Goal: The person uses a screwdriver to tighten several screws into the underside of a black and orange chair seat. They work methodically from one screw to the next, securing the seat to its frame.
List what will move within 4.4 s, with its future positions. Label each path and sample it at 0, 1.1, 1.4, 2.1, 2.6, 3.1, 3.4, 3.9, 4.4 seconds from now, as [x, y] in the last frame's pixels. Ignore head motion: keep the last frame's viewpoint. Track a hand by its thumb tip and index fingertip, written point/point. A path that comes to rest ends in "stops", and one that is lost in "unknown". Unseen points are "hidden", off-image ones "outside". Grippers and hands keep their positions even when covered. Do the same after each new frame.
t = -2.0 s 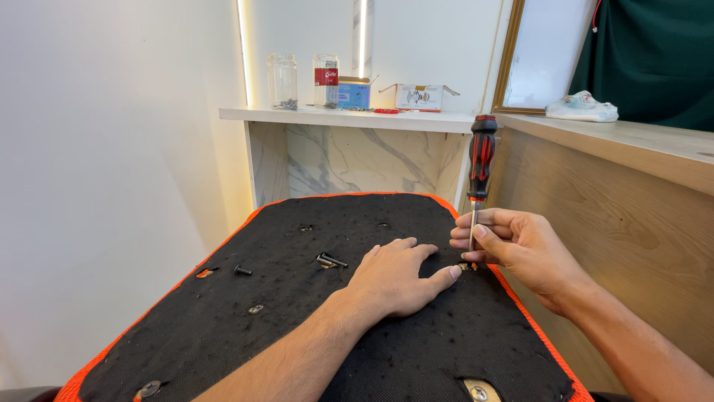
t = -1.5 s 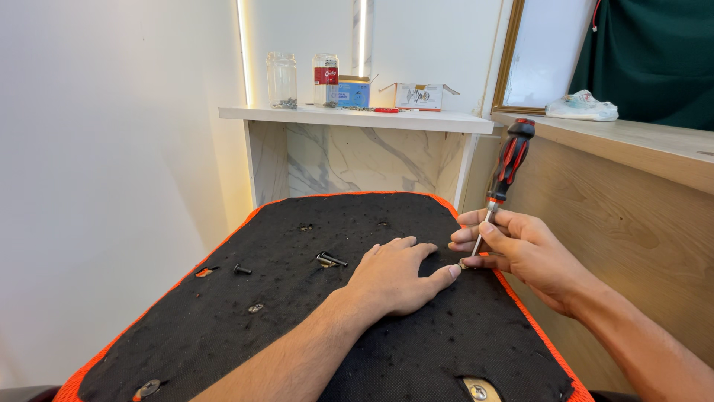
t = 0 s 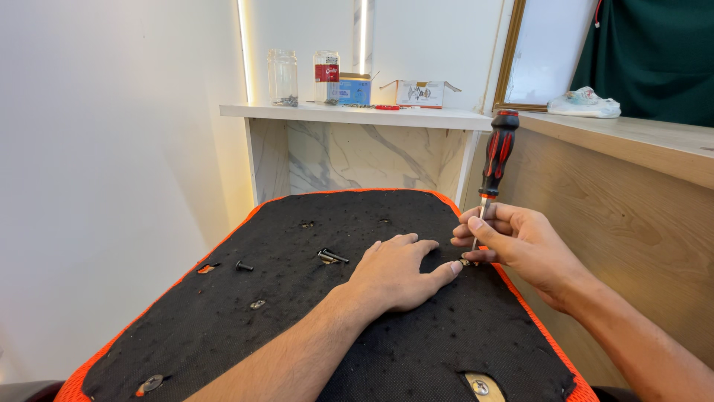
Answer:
red and black screwdriver: [493, 176] [495, 176] [496, 175] [495, 176] [510, 180] [509, 182] [490, 176] [493, 177] [483, 176]
right hand: [474, 219]/[463, 225] [471, 223]/[466, 232] [477, 224]/[461, 223] [472, 227]/[470, 231] [480, 222]/[462, 212] [484, 219]/[465, 225] [473, 223]/[478, 241] [467, 225]/[479, 230] [473, 225]/[468, 223]

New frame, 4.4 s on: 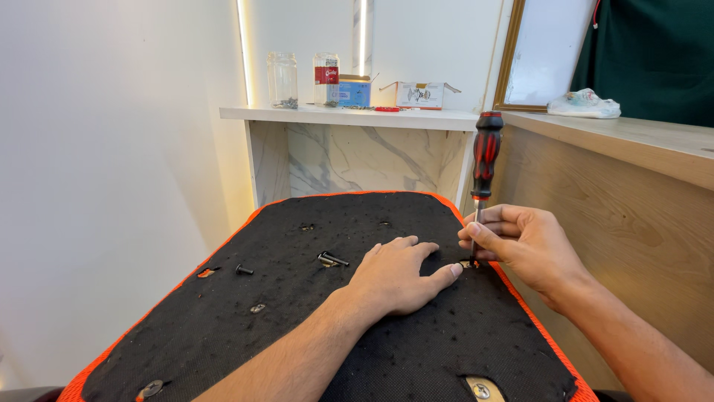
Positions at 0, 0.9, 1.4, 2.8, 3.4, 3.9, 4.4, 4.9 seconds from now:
red and black screwdriver: [483, 179] [481, 180] [483, 181] [503, 181] [516, 184] [506, 181] [490, 179] [498, 178]
right hand: [474, 228]/[469, 226] [473, 220]/[457, 223] [473, 222]/[456, 224] [474, 224]/[471, 228] [490, 212]/[472, 224] [481, 213]/[466, 224] [469, 228]/[472, 236] [472, 228]/[461, 229]

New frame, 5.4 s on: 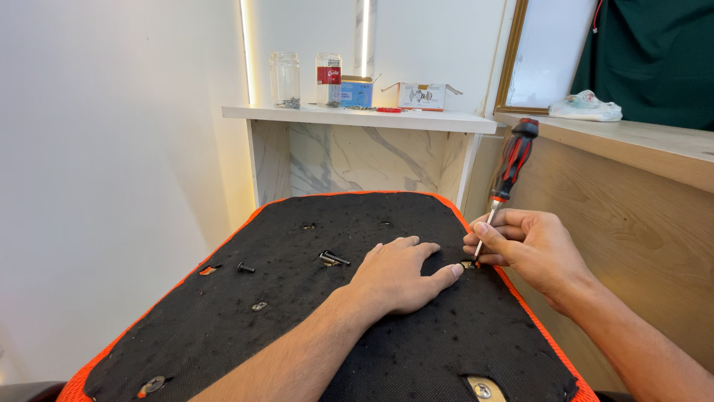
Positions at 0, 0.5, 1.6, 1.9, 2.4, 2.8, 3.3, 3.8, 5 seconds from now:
red and black screwdriver: [504, 182] [515, 182] [498, 179] [506, 181] [495, 179] [489, 178] [485, 178] [510, 180] [490, 179]
right hand: [481, 225]/[473, 233] [479, 222]/[471, 227] [478, 228]/[472, 229] [475, 223]/[465, 219] [472, 224]/[468, 232] [473, 230]/[475, 227] [475, 227]/[471, 225] [480, 221]/[462, 217] [473, 227]/[460, 227]

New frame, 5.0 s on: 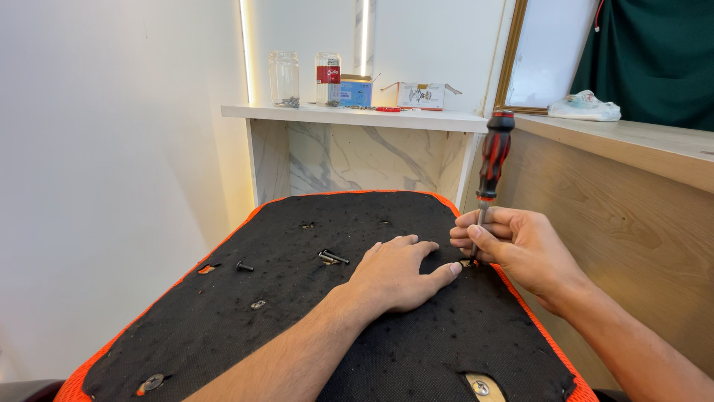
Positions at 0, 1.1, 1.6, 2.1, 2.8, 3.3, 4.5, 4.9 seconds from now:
red and black screwdriver: [489, 179] [497, 178] [490, 178] [502, 179] [485, 180] [451, 228] [444, 187] [464, 191]
left hand: [456, 271]/[431, 246] [456, 270]/[431, 245] [455, 269]/[431, 246] [455, 271]/[431, 245] [456, 270]/[432, 245] [462, 276]/[450, 250] [375, 258]/[358, 223] [326, 251]/[326, 234]
right hand: [472, 226]/[459, 226] [477, 225]/[477, 227] [480, 223]/[463, 222] [486, 218]/[460, 223] [483, 211]/[471, 221] [481, 199]/[458, 228] [463, 201]/[432, 209] [449, 203]/[445, 195]

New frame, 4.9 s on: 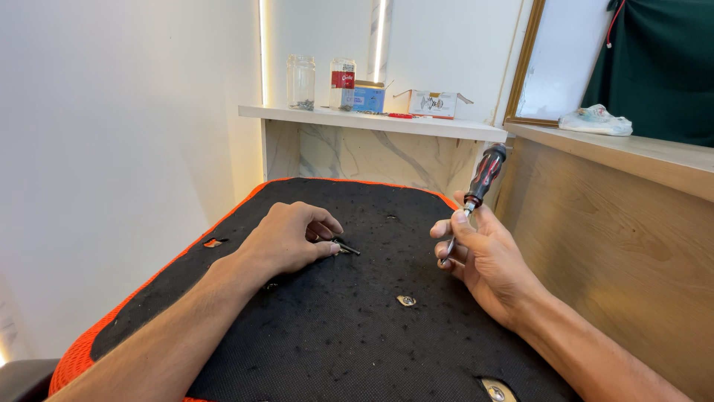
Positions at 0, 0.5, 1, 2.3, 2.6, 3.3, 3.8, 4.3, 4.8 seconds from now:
red and black screwdriver: [474, 195] [432, 202] [390, 185] [354, 167] [309, 161] [291, 157] [243, 155] [227, 161] [226, 160]
short black screw: [259, 253] [259, 253] hidden hidden [213, 203] [205, 213] [185, 251] [188, 256] [183, 258]
left hand: [336, 250]/[336, 233] [346, 253]/[337, 248] [337, 261]/[336, 241] [233, 239]/[238, 231] [223, 221]/[228, 210] [205, 240]/[202, 231] [195, 257]/[195, 245] [204, 259]/[196, 249] [203, 263]/[192, 252]
right hand: [460, 207]/[454, 199] [432, 197]/[416, 206] [382, 183]/[372, 199] [348, 165]/[338, 174] [303, 160]/[295, 170] [278, 171]/[280, 173] [226, 174]/[231, 170] [208, 188]/[218, 184] [202, 187]/[215, 179]

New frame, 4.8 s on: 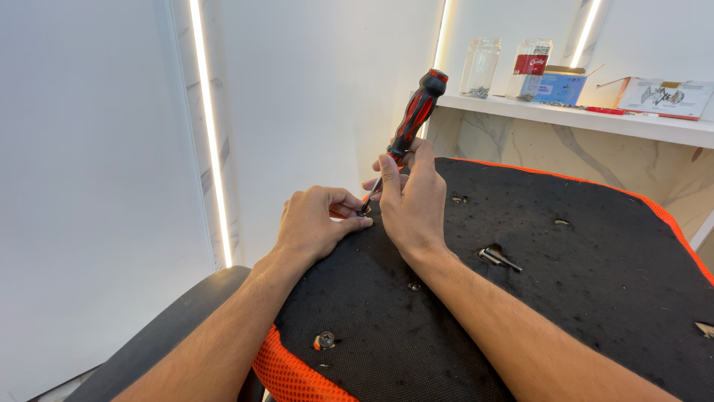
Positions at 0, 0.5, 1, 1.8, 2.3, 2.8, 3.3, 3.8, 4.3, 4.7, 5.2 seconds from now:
red and black screwdriver: [406, 134] [402, 132] [392, 133] [381, 130] [395, 137] [379, 133] [383, 131] [376, 133] [393, 138] [376, 135] [375, 134]
right hand: [382, 156]/[392, 151] [374, 163]/[384, 147] [372, 168]/[368, 168] [362, 173]/[355, 175] [366, 183]/[371, 187] [362, 188]/[370, 187] [379, 127]/[410, 58] [363, 124]/[369, 61] [385, 130]/[409, 66] [360, 122]/[367, 62] [360, 131]/[379, 70]

